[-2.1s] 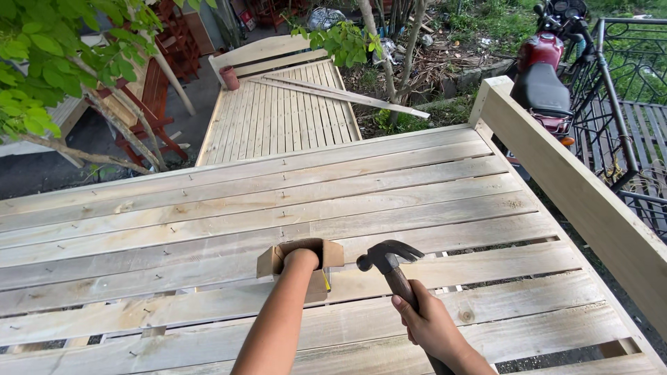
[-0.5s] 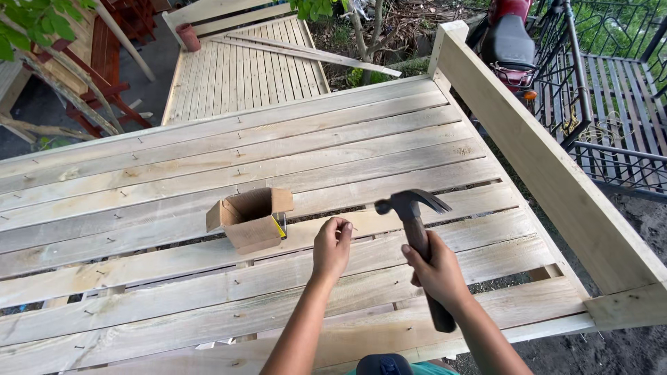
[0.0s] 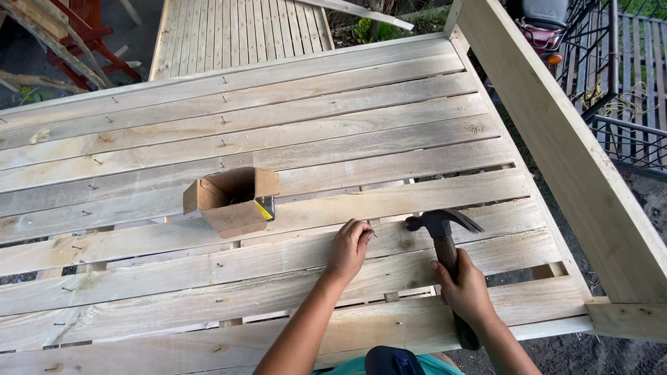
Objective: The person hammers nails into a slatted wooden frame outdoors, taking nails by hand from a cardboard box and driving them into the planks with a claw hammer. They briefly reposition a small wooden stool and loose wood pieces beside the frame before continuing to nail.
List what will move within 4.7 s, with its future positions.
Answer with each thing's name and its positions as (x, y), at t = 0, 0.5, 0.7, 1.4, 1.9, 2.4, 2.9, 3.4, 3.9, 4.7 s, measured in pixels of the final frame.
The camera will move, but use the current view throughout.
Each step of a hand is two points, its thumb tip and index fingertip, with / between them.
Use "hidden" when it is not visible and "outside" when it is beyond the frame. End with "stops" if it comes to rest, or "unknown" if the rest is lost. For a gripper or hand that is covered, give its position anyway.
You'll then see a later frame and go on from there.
claw hammer with dark wooden handle: (448, 262) (443, 268) (442, 269) (424, 275) (441, 267) (428, 228) (395, 215) stops
left hand: (372, 232)/(369, 231) (376, 242)/(372, 239) (378, 243)/(375, 240) (381, 247)/(377, 243) (355, 243)/(358, 230) (347, 238)/(350, 225) (333, 223)/(332, 213) (259, 194)/(258, 186) (270, 191)/(270, 184) (249, 194)/(242, 185)
right hand: (432, 264)/(444, 268) (430, 271)/(443, 267) (428, 272)/(442, 266) (415, 281)/(427, 273) (426, 277)/(436, 259) (416, 233)/(426, 223) (388, 222)/(400, 215) (395, 220)/(408, 213) stops

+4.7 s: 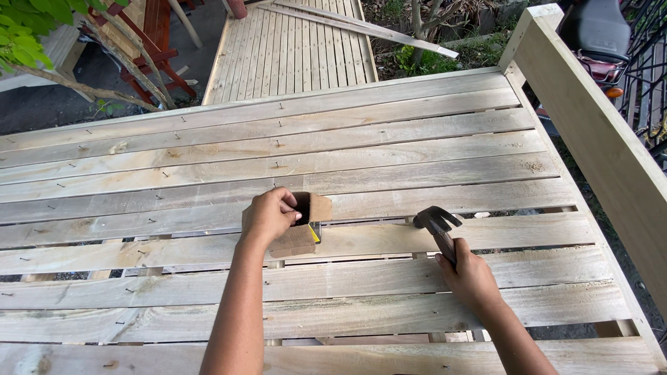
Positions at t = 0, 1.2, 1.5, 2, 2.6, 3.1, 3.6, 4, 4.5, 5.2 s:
claw hammer with dark wooden handle: (447, 248) (463, 271) (462, 275) (462, 273) (464, 250) (406, 253) (409, 257) (413, 256) (462, 234) (468, 245)
small metal nail: (295, 211) (416, 238) stops
small metal nail: hidden hidden hidden hidden hidden hidden hidden (296, 208) (382, 197) (386, 210)
left hand: (299, 216)/(293, 207) (419, 248)/(412, 242) (420, 249)/(405, 231) (392, 244)/(395, 225) (363, 239)/(369, 231) (301, 223)/(302, 214) (298, 224)/(301, 218) (298, 215)/(298, 207) (385, 202)/(381, 199) (392, 232)/(389, 216)
right hand: (439, 255)/(453, 253) (452, 275)/(465, 274) (451, 283)/(467, 276) (449, 277)/(466, 262) (450, 253)/(464, 248) (396, 258)/(409, 258) (397, 262)/(408, 264) (400, 260)/(413, 266) (449, 231)/(461, 234) (454, 243)/(466, 244)

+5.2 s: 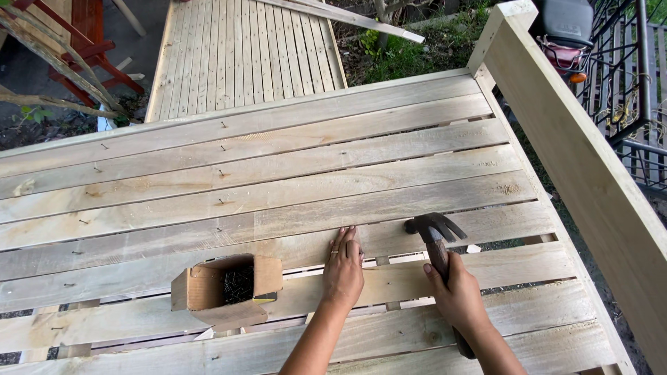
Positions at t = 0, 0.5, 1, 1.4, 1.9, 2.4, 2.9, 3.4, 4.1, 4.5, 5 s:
claw hammer with dark wooden handle: (442, 267) (438, 271) (438, 269) (433, 262) (433, 266) (431, 271) (431, 270) (430, 267) (412, 273) (411, 265) (355, 273)
small metal nail: (353, 230) (360, 238) (361, 241) (361, 236) (371, 237) (376, 243) stops
left hand: (361, 255)/(357, 237) (361, 247)/(357, 233) (361, 245)/(359, 238) (359, 239)/(359, 230) (374, 234)/(371, 233) (379, 241)/(377, 239) (379, 240)/(377, 240) (383, 243)/(380, 241) (361, 246)/(361, 229) (350, 243)/(357, 228) (247, 259)/(258, 248)
right hand: (427, 266)/(440, 264) (426, 275)/(441, 267) (425, 271)/(440, 267) (420, 261)/(435, 258) (421, 265)/(436, 263) (420, 272)/(435, 271) (420, 270)/(435, 270) (419, 268)/(435, 267) (405, 273)/(423, 267) (401, 265)/(417, 263) (347, 267)/(363, 264)

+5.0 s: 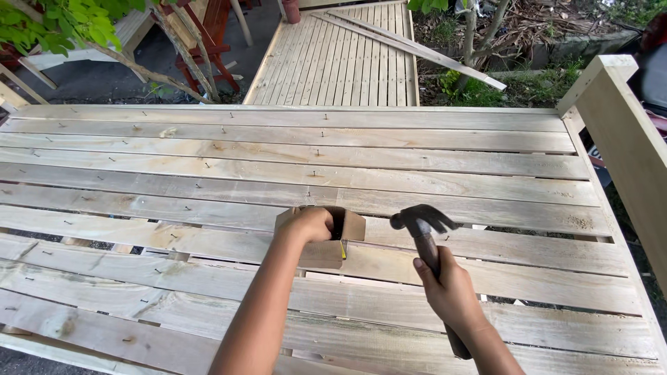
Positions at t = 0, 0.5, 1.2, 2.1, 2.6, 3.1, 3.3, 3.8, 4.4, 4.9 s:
claw hammer with dark wooden handle: (430, 260) (416, 280) (425, 276) (559, 281) stops
small metal nail: hidden hidden (328, 223) (404, 227) (409, 216) (411, 222) (411, 220) (429, 223) (435, 225) (433, 228)
left hand: (323, 235)/(332, 230) (334, 231)/(336, 222) (328, 222)/(322, 221) (407, 228)/(406, 221) (409, 224)/(408, 225) (407, 230)/(410, 222) (410, 226)/(410, 225) (432, 224)/(426, 211) (438, 226)/(435, 209) (433, 228)/(434, 215)
right hand: (417, 260)/(430, 264) (404, 283)/(415, 286) (408, 276)/(419, 284) (534, 276)/(551, 261) (449, 237)/(455, 215) (450, 242)/(455, 222) (449, 247)/(456, 221) (447, 246)/(454, 224) stops

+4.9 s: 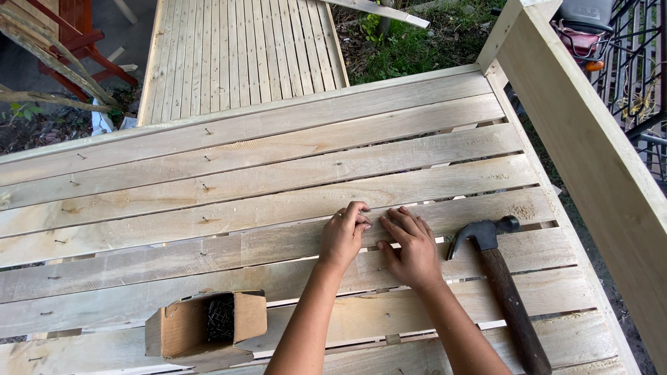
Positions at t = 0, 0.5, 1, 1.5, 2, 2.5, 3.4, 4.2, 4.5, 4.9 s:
claw hammer with dark wooden handle: (500, 277) (500, 277) (500, 277) (501, 273) (430, 263) (416, 249) (403, 253) (411, 254) (422, 242) (416, 247)
small metal nail: (367, 224) (368, 224) (370, 225) (369, 227) (368, 228) (366, 229) (346, 224) (364, 226) stops
left hand: (367, 223)/(364, 210) (369, 223)/(363, 202) (373, 224)/(363, 202) (373, 223)/(365, 208) (375, 225)/(368, 204) (379, 227)/(370, 200) (360, 228)/(358, 222) (376, 228)/(374, 221) (350, 229)/(356, 210) (334, 238)/(343, 219)
right hand: (380, 243)/(383, 217) (380, 242)/(381, 217) (400, 238)/(400, 213) (481, 271)/(509, 264) (419, 266)/(435, 268) (408, 250)/(424, 247) (398, 251)/(414, 241) (403, 254)/(420, 252) (412, 245)/(429, 231) (402, 242)/(420, 241)

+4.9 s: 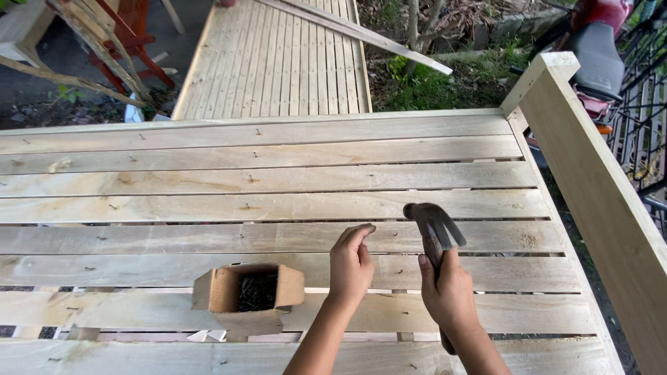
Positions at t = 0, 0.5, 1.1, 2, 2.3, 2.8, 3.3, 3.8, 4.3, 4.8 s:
claw hammer with dark wooden handle: (438, 260) (384, 280) (353, 309) (426, 267) (448, 252) (437, 255) (433, 254) (425, 245) (422, 231) (416, 235)
small metal nail: hidden hidden hidden (362, 224) (379, 205) (384, 209) stops
left hand: (360, 245)/(371, 228) (259, 262)/(267, 260) (270, 254)/(270, 247) (362, 223)/(364, 224) (379, 205)/(378, 202) (385, 209)/(382, 207) (388, 212)/(386, 212) (389, 216)/(381, 194) (378, 218)/(377, 191) (366, 208)/(364, 186)
right hand: (421, 258)/(437, 261) (371, 269)/(381, 273) (342, 299)/(354, 302) (411, 260)/(418, 263) (435, 246)/(437, 254) (423, 249)/(429, 257) (420, 250)/(430, 256) (416, 246)/(426, 243) (411, 234)/(424, 232) (407, 233)/(419, 234)

